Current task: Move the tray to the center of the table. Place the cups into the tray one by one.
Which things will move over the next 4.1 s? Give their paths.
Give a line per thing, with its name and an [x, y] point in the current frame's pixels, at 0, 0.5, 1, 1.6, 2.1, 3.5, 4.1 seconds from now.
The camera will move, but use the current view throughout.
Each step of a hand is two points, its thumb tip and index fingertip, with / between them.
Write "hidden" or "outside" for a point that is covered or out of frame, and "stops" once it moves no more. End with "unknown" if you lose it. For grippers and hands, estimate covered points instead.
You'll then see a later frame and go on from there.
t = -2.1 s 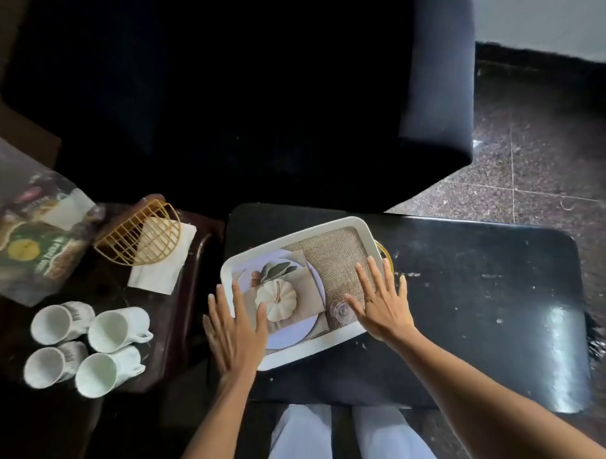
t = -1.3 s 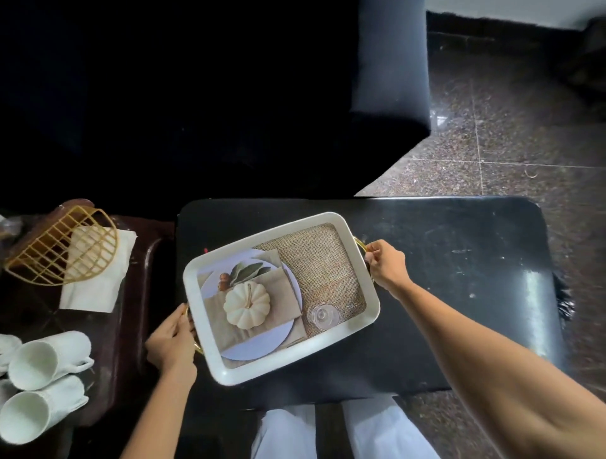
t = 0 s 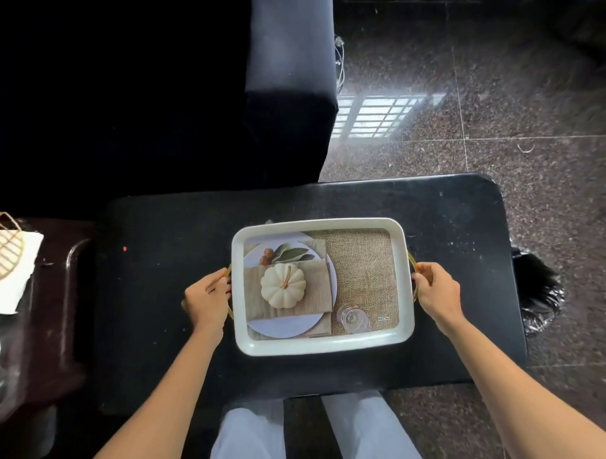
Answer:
white tray with gold handles: [322, 287] [337, 276] stops
plain white mug: outside outside outside outside outside [252, 339] [259, 334]
left hand: [222, 282]/[220, 270] [209, 316]/[194, 294] [39, 432]/[16, 417] outside outside [230, 350]/[235, 340] [241, 342]/[241, 333]
right hand: [418, 274]/[413, 270] [382, 283]/[387, 268] [101, 402]/[109, 334] outside outside [273, 345]/[274, 338] [280, 340]/[279, 333]

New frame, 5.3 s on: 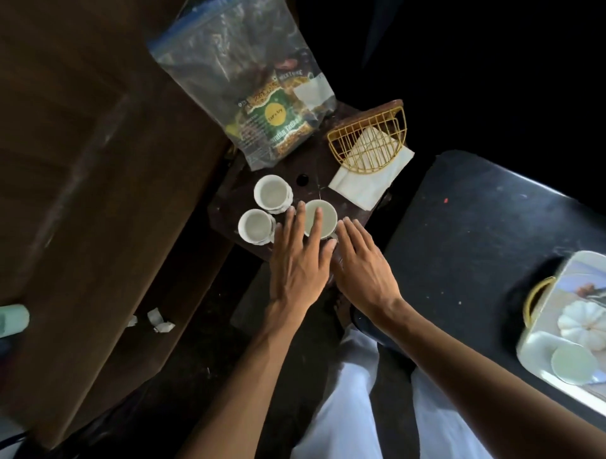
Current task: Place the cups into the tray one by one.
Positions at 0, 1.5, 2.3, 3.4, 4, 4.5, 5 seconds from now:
plain white mug: [320, 219] [579, 311] [575, 317] [562, 318] stops
small white patterned cup: [257, 227] [257, 227] [257, 227] [257, 227] [257, 227] [259, 229] [339, 254]
left hand: [330, 239]/[316, 208] [568, 304]/[578, 293] [574, 314]/[585, 305] [412, 270]/[400, 240] [263, 233]/[244, 206] [251, 228]/[244, 213] [319, 253]/[324, 245]
right hand: [330, 259]/[337, 223] outside outside [456, 297]/[480, 252] [276, 272]/[281, 227] [275, 246]/[279, 239] [365, 272]/[363, 266]

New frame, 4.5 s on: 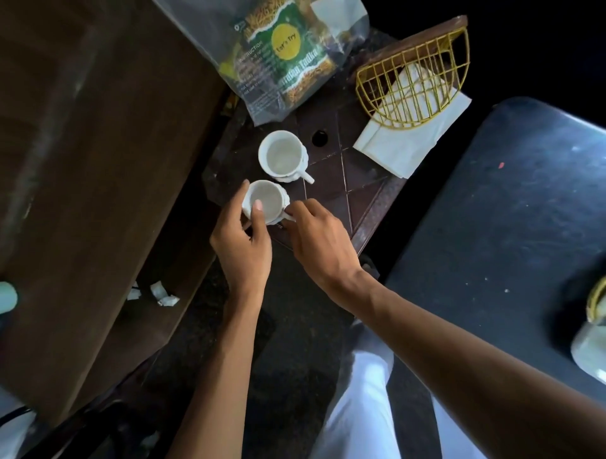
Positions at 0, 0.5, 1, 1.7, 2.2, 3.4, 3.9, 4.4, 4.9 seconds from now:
small white patterned cup: [265, 202] [364, 234] outside outside outside hidden hidden hidden outside
small white patterned cup: [283, 156] [283, 156] [283, 156] [283, 156] [283, 156] [283, 156] [286, 158] [365, 232] [569, 305]
left hand: [255, 202]/[246, 182] [342, 234]/[349, 225] outside outside outside [314, 197]/[299, 149] [292, 180]/[297, 129] [385, 251]/[375, 197] outside
right hand: [286, 223]/[291, 214] [401, 259]/[398, 251] outside outside outside [354, 252]/[375, 192] [315, 223]/[335, 165] [410, 253]/[407, 237] outside

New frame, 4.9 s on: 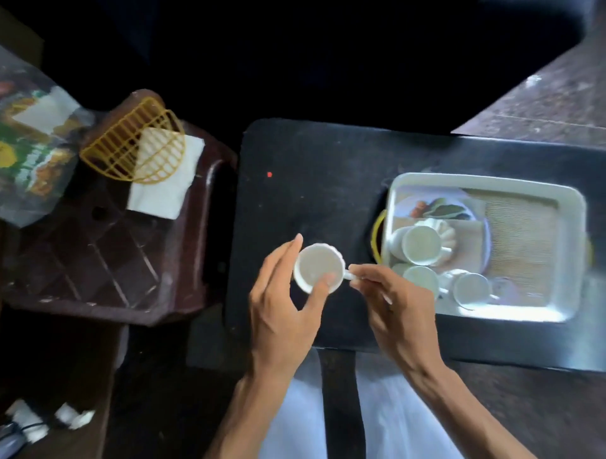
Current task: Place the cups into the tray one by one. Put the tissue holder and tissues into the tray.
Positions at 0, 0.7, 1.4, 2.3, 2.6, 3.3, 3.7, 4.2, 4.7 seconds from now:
small white patterned cup: [319, 269] [494, 238] [468, 249] stops
gold wire tissue holder with wooden base: [134, 139] [134, 139] [134, 139] [134, 139] [134, 139] [135, 121] [201, 204] [373, 244] [565, 261]
left hand: [329, 273]/[300, 238] [474, 227]/[468, 210] [431, 263]/[427, 245] [226, 236]/[208, 208] [163, 186]/[122, 133] [152, 149]/[86, 78] [191, 219]/[154, 174] [397, 268]/[379, 230] outside/[602, 234]
right hand: [359, 283]/[355, 272] [533, 251]/[530, 240] [499, 256]/[497, 249] [297, 255]/[309, 200] [195, 227]/[215, 169] [168, 196]/[186, 148] [196, 207]/[202, 183] [404, 261]/[403, 233] outside

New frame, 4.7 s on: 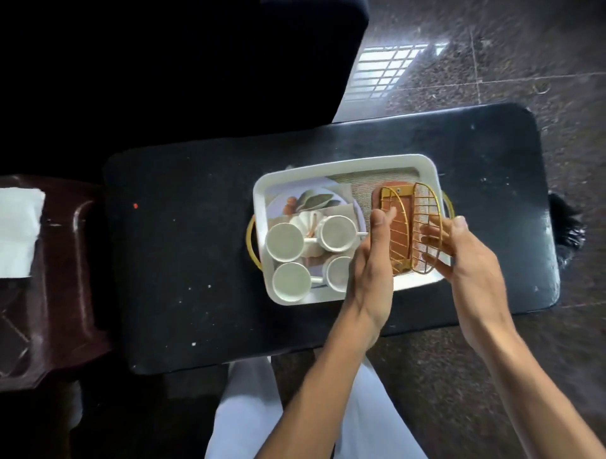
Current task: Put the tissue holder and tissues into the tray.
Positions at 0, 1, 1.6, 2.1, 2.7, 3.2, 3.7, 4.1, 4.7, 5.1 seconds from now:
white paper tissues: [19, 232] [19, 232] [19, 232] [19, 232] [18, 233] [122, 251] [263, 221] [426, 215] [414, 229] [413, 226]
left hand: [386, 215]/[399, 201] [406, 211]/[393, 199] [100, 252]/[76, 221] [12, 248]/outside outside [86, 240]/[84, 230] [229, 201]/[230, 185] [400, 179]/[405, 167] [406, 199]/[409, 179] [349, 206]/[346, 183]
right hand: [463, 214]/[418, 218] [446, 211]/[438, 202] [149, 256]/[171, 206] [5, 270]/[31, 212] [2, 250]/[47, 212] [128, 260]/[127, 247] [286, 239]/[286, 230] [451, 249]/[452, 238] [429, 257]/[442, 249] [371, 245]/[385, 228]

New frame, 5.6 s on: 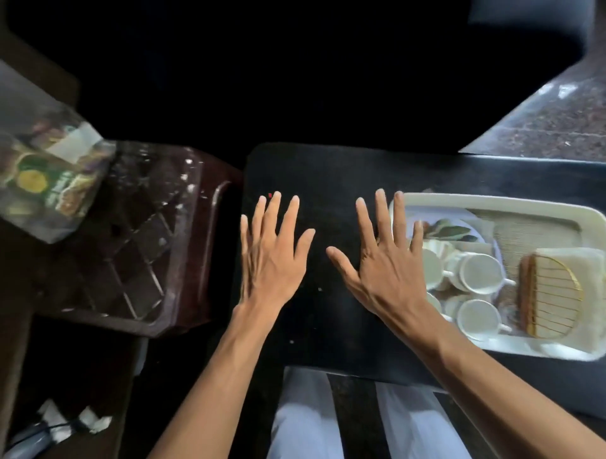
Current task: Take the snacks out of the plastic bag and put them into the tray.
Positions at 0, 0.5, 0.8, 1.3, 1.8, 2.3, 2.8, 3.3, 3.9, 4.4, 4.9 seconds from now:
clear zip bag with snack packets: [47, 161] [47, 161] [47, 161] [48, 153] [268, 307] [490, 434] outside [525, 398] [531, 408] outside outside
left hand: [308, 229]/[292, 197] [54, 202]/[30, 177] outside outside outside/[87, 434] unknown
right hand: [335, 245]/[366, 202] [136, 247]/[167, 193] [98, 241]/[124, 186] [74, 201]/[128, 189] [136, 310]/[133, 334] unknown

